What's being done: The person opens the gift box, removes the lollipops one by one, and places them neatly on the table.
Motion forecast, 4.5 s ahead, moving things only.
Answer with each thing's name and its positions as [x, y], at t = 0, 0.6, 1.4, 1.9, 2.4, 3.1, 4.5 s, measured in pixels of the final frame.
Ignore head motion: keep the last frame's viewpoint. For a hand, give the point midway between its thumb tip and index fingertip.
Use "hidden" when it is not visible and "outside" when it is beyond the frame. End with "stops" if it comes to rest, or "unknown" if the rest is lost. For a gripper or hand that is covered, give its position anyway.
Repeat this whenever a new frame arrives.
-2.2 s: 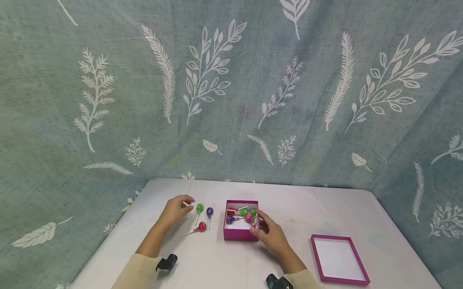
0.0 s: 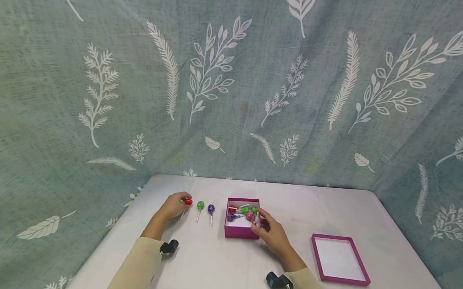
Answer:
left hand: [183, 202] [182, 203] [189, 194] [205, 196] [219, 197] [232, 203] [245, 213]

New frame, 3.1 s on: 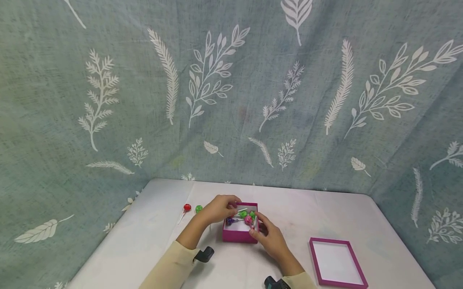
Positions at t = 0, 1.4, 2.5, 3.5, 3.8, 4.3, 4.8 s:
pink lollipop: [248, 220] [249, 219] hidden [250, 208] [249, 205] [244, 202] [230, 198]
left hand: [231, 207] [243, 217] [241, 222] [243, 210] [243, 205] [239, 201] [224, 198]

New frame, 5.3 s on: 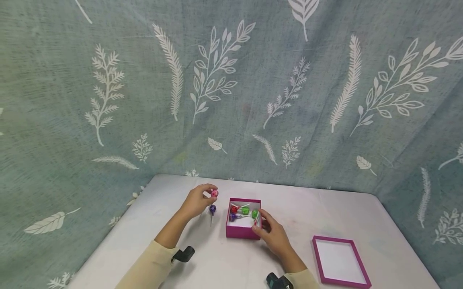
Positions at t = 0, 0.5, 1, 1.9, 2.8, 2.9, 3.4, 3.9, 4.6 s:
pink lollipop: [214, 193] [197, 193] [186, 197] [179, 199] hidden hidden hidden [180, 201] [180, 201]
left hand: [209, 193] [192, 193] [180, 196] [173, 199] [175, 195] [177, 194] [204, 192] [220, 199] [235, 222]

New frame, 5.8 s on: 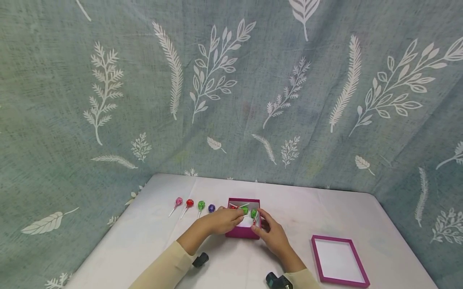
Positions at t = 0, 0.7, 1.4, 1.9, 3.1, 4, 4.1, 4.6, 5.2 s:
pink lollipop: hidden [233, 213] [229, 207] [224, 200] [173, 193] [169, 197] stops
left hand: [234, 219] [231, 215] [226, 204] [219, 197] [167, 192] [161, 197] stops

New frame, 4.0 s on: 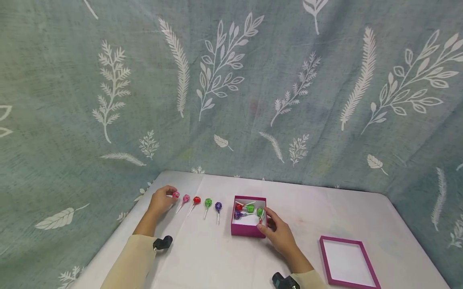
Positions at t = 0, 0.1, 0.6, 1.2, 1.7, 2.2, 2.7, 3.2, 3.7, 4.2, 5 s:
left hand: [169, 194] [169, 194] [170, 195] [168, 194] [172, 185] [202, 188] [219, 195] [236, 207] [247, 217] [251, 223] [251, 223]

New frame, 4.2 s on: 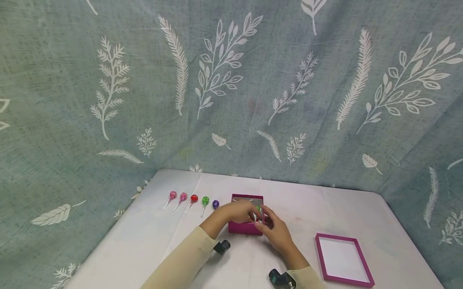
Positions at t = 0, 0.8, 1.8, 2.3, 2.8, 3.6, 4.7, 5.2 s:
red lollipop: hidden [258, 220] [251, 208] [248, 201] [240, 199] [217, 192] [213, 213] [211, 224]
left hand: [248, 221] [249, 220] [247, 208] [242, 202] [236, 199] [212, 192] [208, 215] [206, 225]

